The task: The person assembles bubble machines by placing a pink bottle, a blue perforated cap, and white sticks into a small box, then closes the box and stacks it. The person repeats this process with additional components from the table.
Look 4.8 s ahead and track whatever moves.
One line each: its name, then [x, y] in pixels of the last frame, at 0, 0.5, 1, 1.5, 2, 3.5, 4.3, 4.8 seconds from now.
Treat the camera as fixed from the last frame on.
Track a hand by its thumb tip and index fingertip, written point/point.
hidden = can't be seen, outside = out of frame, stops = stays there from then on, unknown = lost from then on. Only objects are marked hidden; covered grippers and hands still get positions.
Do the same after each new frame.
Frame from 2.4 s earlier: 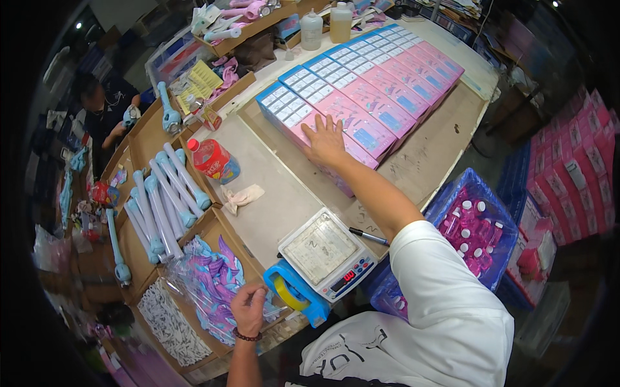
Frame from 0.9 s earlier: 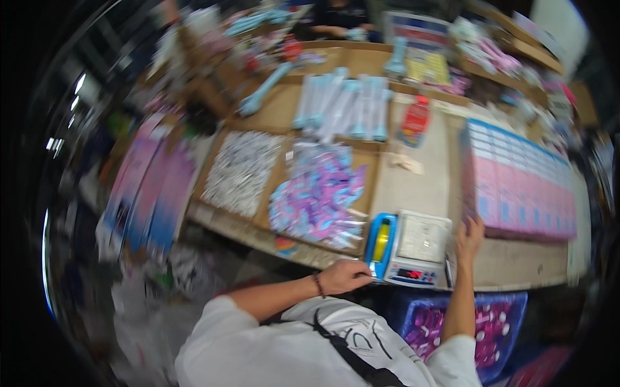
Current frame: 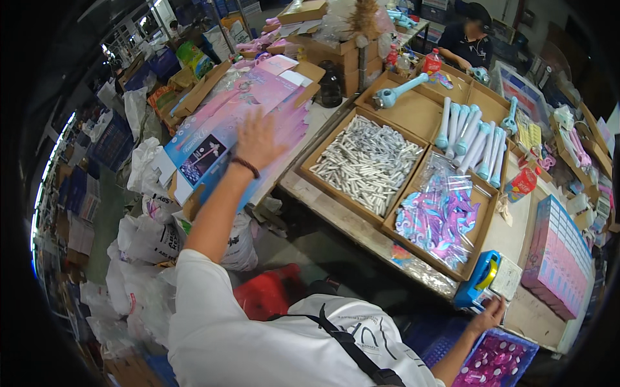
pink and blue folding carton: [221, 126] [228, 123] [365, 200] [366, 224] [363, 226] [338, 250] [338, 253] [373, 255]
left hand: [284, 145]/[270, 115] [234, 131]/[230, 115] [343, 188]/[352, 187] [364, 233]/[368, 224] [371, 259]/[390, 228] [377, 245]/[394, 210] [377, 245]/[395, 214] [368, 261]/[390, 235]
right hand: [496, 301]/[500, 295] [378, 263]/[377, 257] [405, 277]/[434, 263] [410, 262]/[415, 269] [396, 271]/[399, 276] [384, 257]/[397, 242] [374, 264]/[390, 242] [475, 299]/[474, 301]

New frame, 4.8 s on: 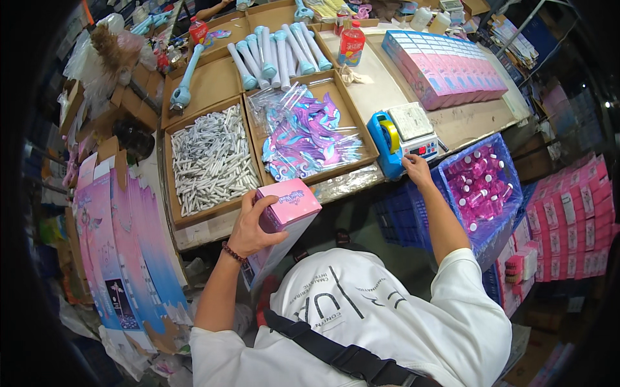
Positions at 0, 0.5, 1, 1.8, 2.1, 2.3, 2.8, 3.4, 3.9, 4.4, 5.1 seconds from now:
pink and blue folding carton: [281, 227] [303, 223] [308, 226] [285, 226] [258, 209] [191, 216] [194, 192] [195, 187] stops
left hand: [284, 235]/[274, 199] [311, 227]/[304, 192] [320, 232]/[310, 201] [309, 239]/[297, 215] [263, 232]/[223, 206] [125, 252]/[104, 224] [161, 270]/[169, 261] [221, 265]/[232, 268] [287, 187]/[286, 188] [286, 171]/[286, 171] [281, 146]/[278, 138]
right hand: [403, 159]/[404, 160] [396, 158]/[400, 164] [387, 177]/[386, 179] [309, 210]/[316, 224] [282, 215]/[299, 224] [275, 232]/[288, 242] [276, 220]/[280, 224] [284, 142]/[284, 122] [297, 140]/[294, 130] [289, 143]/[289, 133] [313, 118]/[318, 102]

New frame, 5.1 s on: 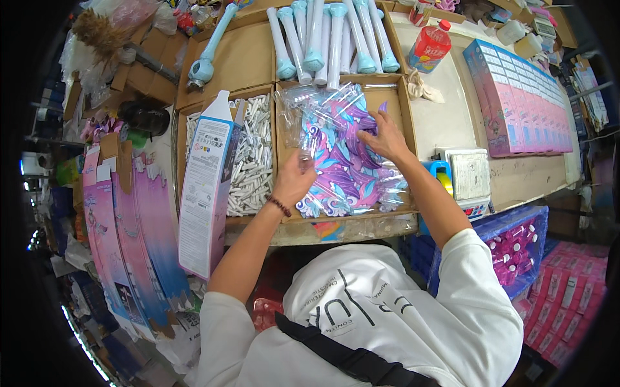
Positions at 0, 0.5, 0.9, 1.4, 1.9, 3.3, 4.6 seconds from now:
left hand: [312, 169]/[311, 156] [345, 140]/[357, 125] [343, 133]/[349, 124] [313, 132]/[314, 121] [339, 145]/[329, 129] [313, 182]/[308, 167] [302, 171]/[301, 156]
right hand: [359, 135]/[371, 112] [356, 108]/[350, 95] [381, 98]/[380, 90] [358, 101]/[366, 96] [350, 103]/[358, 100] [394, 140]/[398, 130] [392, 200]/[389, 165]

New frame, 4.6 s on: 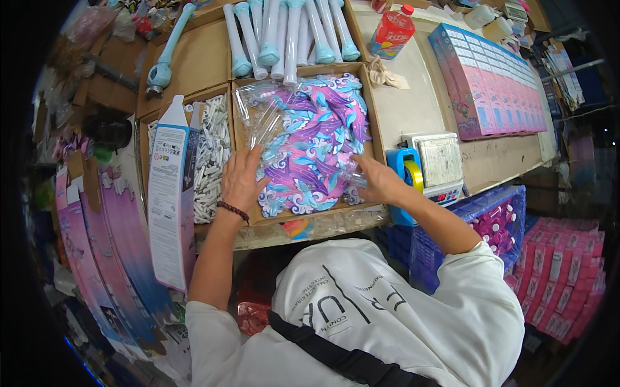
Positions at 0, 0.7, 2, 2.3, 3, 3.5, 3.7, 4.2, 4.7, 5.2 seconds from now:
pile of purple and blue mermaid tail pieces: [312, 143] [312, 143] [316, 143] [321, 140] [335, 140] [331, 141] stops
bunch of clear plastic tubes: [355, 181] [351, 177] [270, 165] [262, 161] stops
left hand: [264, 170]/[261, 155] [355, 198]/[346, 189] [288, 200]/[272, 185] [290, 197]/[268, 181] [330, 195]/[310, 174] [317, 207]/[309, 186] [311, 214]/[306, 197] [294, 223]/[290, 210] stops
right hand: [360, 192]/[354, 156] [360, 194]/[361, 160] [293, 167]/[287, 142] [291, 166]/[282, 143] [321, 157]/[309, 150] [327, 144]/[317, 134] [331, 125]/[321, 114] [289, 104]/[291, 108] [285, 111]/[289, 102] [288, 117]/[292, 100]

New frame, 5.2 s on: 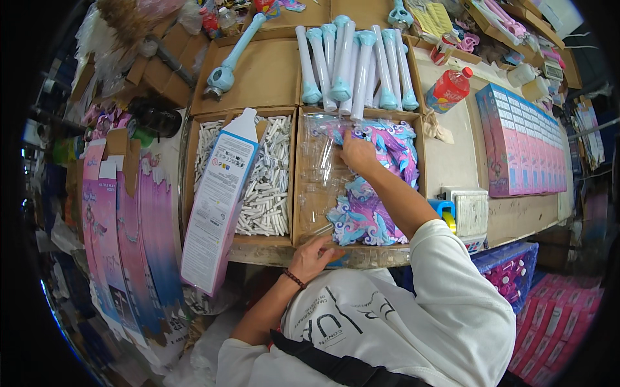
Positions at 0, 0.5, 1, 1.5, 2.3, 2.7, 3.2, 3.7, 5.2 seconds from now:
left hand: [332, 251]/[329, 239] [331, 251]/[329, 238] [332, 250]/[329, 237] [333, 249]/[330, 237] [340, 256]/[336, 244] [326, 239]/[323, 232] [319, 229]/[317, 213] [303, 256]/[300, 244] [344, 263]/[344, 255]
right hand: [342, 150]/[347, 135] [364, 158]/[365, 160] [393, 159]/[394, 162] [401, 145]/[410, 143] [355, 149]/[363, 128] [362, 178]/[364, 152] [355, 206]/[340, 189] [358, 202]/[359, 169] [406, 256]/[403, 239]

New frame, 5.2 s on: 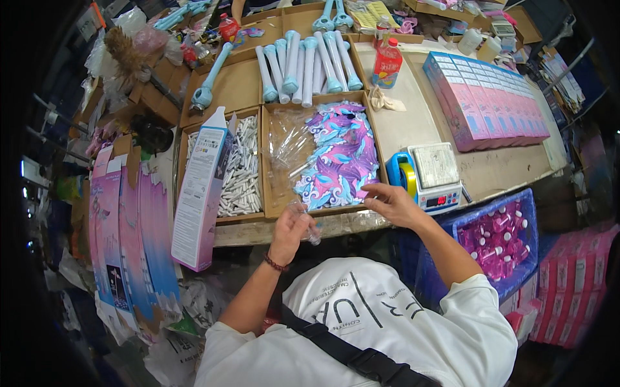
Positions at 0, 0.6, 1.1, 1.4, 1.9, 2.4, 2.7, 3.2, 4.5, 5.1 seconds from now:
clear plastic tube: [306, 223] [282, 228] [267, 206] [277, 199] [313, 196] [352, 208] [352, 206] [356, 205] [350, 198] [354, 200]
left hand: [305, 217]/[307, 211] [287, 230]/[286, 222] [271, 210]/[270, 201] [282, 200]/[280, 191] [322, 201]/[312, 184] [363, 217]/[356, 195] [360, 212]/[347, 184] [334, 201]/[323, 174] [329, 202]/[321, 178] [334, 204]/[326, 180]
right hand: [364, 202]/[360, 190] [340, 108]/[336, 105] [333, 114]/[336, 107] [297, 121]/[303, 114] [324, 208]/[321, 194] [359, 221]/[356, 204] [361, 222]/[358, 205] [368, 221]/[371, 200] [371, 211]/[375, 192] [373, 213]/[379, 197]

